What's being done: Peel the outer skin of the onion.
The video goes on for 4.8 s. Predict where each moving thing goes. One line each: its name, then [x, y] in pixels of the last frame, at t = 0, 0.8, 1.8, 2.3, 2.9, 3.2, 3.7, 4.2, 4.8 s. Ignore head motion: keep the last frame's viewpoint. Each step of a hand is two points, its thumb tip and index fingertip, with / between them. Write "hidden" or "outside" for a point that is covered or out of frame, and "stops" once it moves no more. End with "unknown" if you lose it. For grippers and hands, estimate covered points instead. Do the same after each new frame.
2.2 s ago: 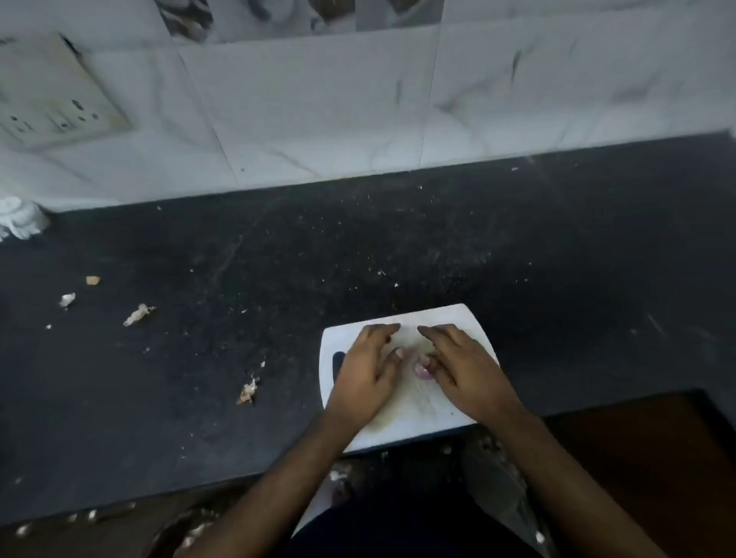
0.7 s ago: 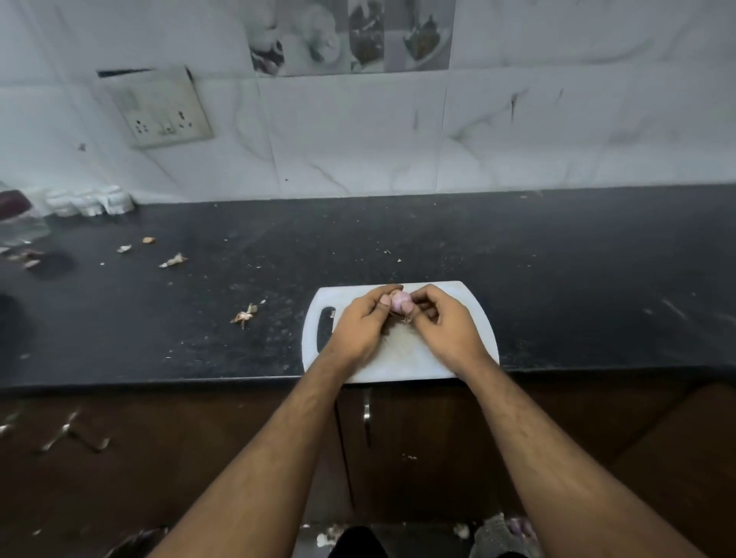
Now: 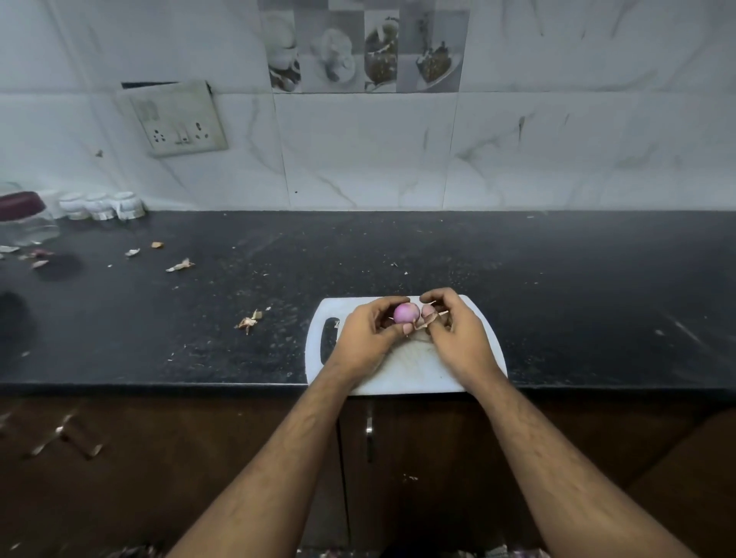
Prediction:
left hand: [411, 329]/[410, 302] [408, 337]/[409, 312] [411, 336]/[394, 310] [406, 325]/[392, 296] [412, 330]/[411, 307] [414, 332]/[414, 310] [412, 330]/[412, 309] [407, 322]/[407, 304] [410, 327]/[413, 317]
right hand: [426, 310]/[420, 301] [410, 319]/[412, 322] [412, 324]/[415, 326] [432, 316]/[423, 303] [416, 317]/[413, 309] [417, 321]/[412, 312] [424, 326]/[420, 317] [417, 311]/[413, 302] [418, 325]/[419, 325]

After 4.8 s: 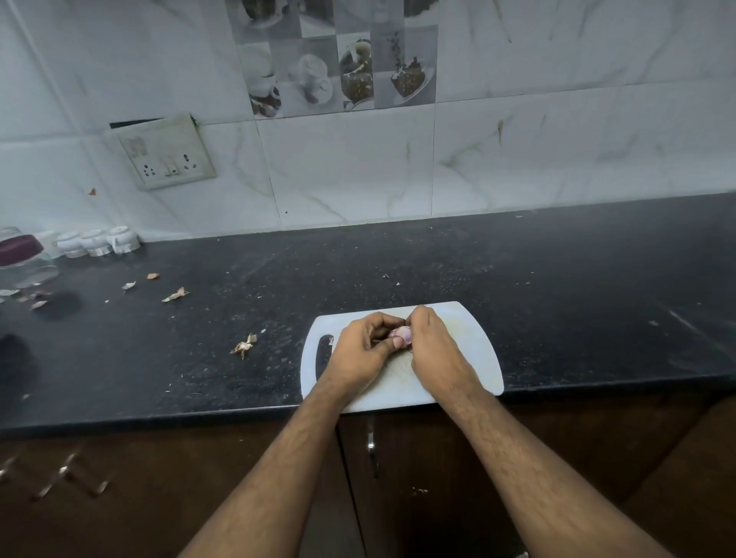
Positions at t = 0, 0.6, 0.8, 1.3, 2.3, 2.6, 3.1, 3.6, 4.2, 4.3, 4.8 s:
small red onion: [401, 336] [404, 337] [404, 336] [394, 322] [396, 329] [396, 326] [397, 334] [395, 336] [397, 328] [396, 329] [399, 334]
left hand: [403, 338]/[405, 327] [410, 338]/[410, 327] [408, 338]/[410, 326] [398, 326]/[395, 313] [402, 336]/[393, 328] [393, 334]/[393, 318] [407, 339]/[400, 329] [401, 341]/[394, 327] [396, 331]/[392, 320] [397, 331]/[399, 318] [399, 340]/[405, 322]
right hand: [411, 335]/[412, 334] [410, 332]/[416, 328] [408, 328]/[417, 326] [428, 328]/[409, 314] [409, 331]/[406, 331] [416, 326]/[409, 329] [407, 318]/[405, 339] [410, 338]/[412, 339] [401, 320]/[397, 324] [405, 319]/[400, 335] [410, 337]/[402, 332]

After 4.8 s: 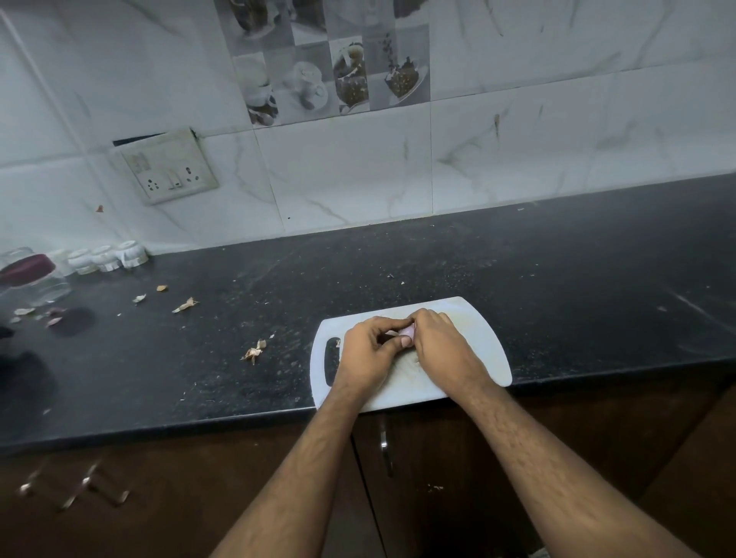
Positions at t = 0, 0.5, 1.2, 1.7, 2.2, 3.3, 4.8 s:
left hand: [406, 339]/[410, 320] [404, 332]/[412, 317] [412, 344]/[408, 328] [412, 341]/[408, 323] [405, 326]/[400, 315] [415, 339]/[407, 319] [397, 327]/[390, 314]
right hand: [417, 335]/[409, 330] [425, 324]/[414, 320] [420, 344]/[410, 338] [429, 331]/[424, 337] [408, 316]/[402, 320] [417, 319]/[408, 323] [412, 317]/[408, 316]

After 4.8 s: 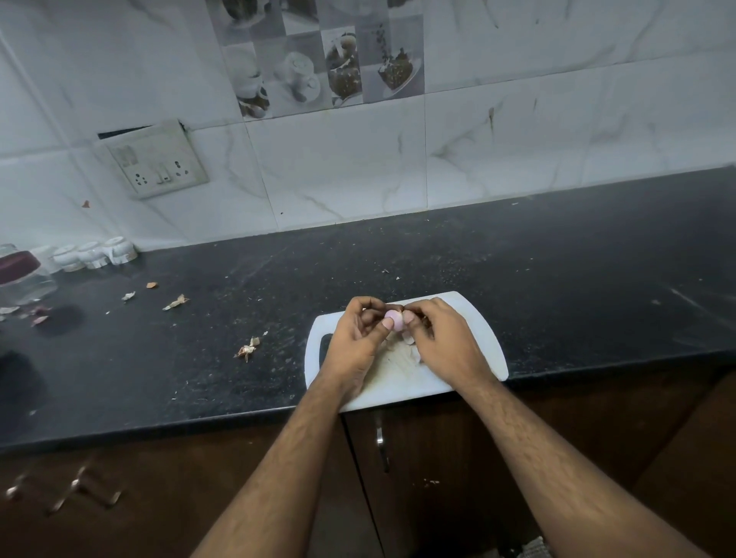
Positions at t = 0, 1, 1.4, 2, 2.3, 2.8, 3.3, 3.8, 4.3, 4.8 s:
small red onion: [393, 320] [385, 319] [398, 325] [386, 321] [392, 317] [398, 314] [400, 322] [401, 320] [389, 334] [384, 334]
left hand: [393, 323]/[385, 310] [397, 324]/[389, 308] [409, 340]/[403, 309] [384, 307]/[386, 311] [383, 307]/[393, 304] [391, 308]/[391, 312] [410, 318]/[413, 321] [398, 309]/[404, 321] [395, 341]/[391, 324] [386, 337]/[387, 330]
right hand: [408, 313]/[403, 312] [433, 309]/[419, 313] [406, 316]/[410, 320] [405, 308]/[404, 310] [395, 323]/[398, 312] [400, 322]/[406, 321] [411, 313]/[406, 324] [412, 317]/[405, 326] [406, 330]/[407, 333] [398, 331]/[402, 329]

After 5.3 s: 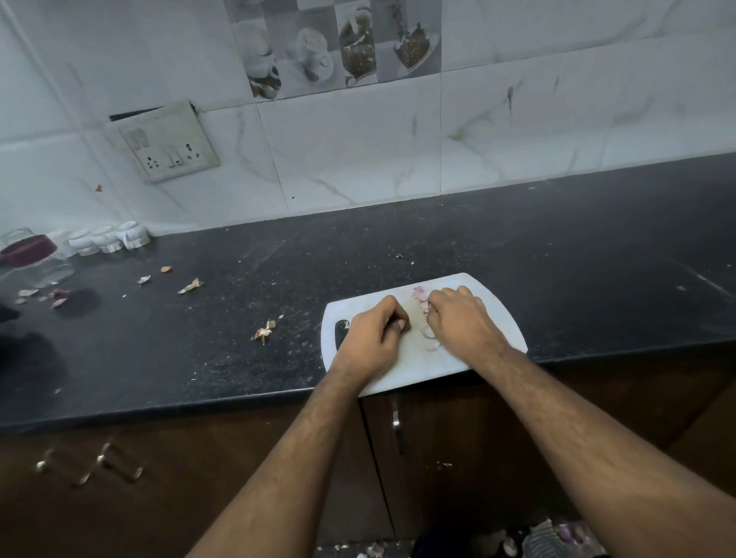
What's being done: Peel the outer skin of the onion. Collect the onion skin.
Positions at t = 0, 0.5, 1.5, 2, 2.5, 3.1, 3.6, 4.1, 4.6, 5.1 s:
small red onion: [393, 322] [385, 327] [386, 312] [391, 303] [390, 307] [380, 297] [375, 291] [387, 299] [435, 288] [441, 294]
bunch of onion skin pieces: [424, 312] [424, 312] [425, 312] [429, 328] [409, 321] [419, 337] [418, 338] [421, 337] hidden hidden
left hand: [397, 324]/[403, 326] [360, 285]/[391, 301] [389, 315]/[397, 293] [394, 306]/[396, 289] [394, 310]/[397, 293] [381, 295]/[384, 285] [382, 285]/[383, 289] [396, 301]/[390, 290] [438, 304]/[426, 270] [439, 303]/[428, 271]
right hand: [436, 301]/[436, 306] [434, 295]/[426, 291] [416, 281]/[412, 275] [467, 278]/[449, 281] [435, 268]/[419, 278] [402, 345]/[395, 338] [398, 344]/[394, 312] [408, 345]/[401, 338] stops

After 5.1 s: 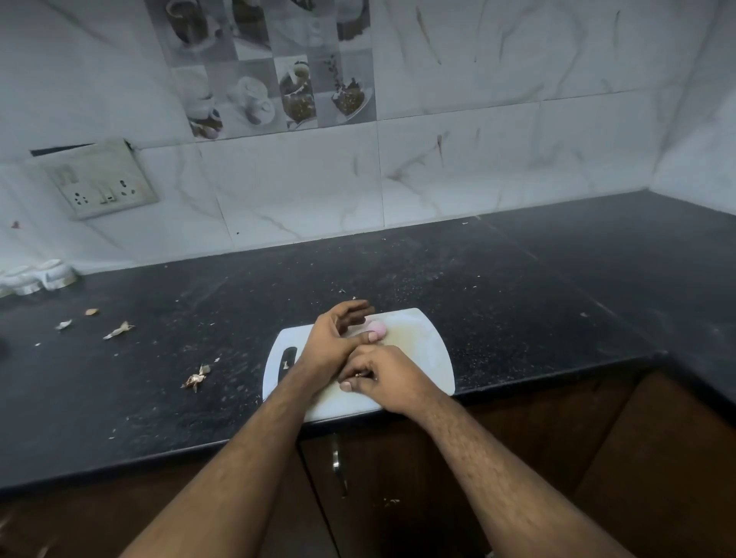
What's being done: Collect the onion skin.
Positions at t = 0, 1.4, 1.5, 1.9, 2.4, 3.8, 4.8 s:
left hand: [376, 338]/[366, 307] [369, 374]/[367, 357] [369, 372]/[370, 357] [372, 367]/[377, 368] [359, 359]/[347, 353] [361, 345]/[357, 349] [343, 351]/[344, 352]
right hand: [344, 381]/[340, 376] [400, 317]/[390, 320] [397, 319]/[388, 323] stops

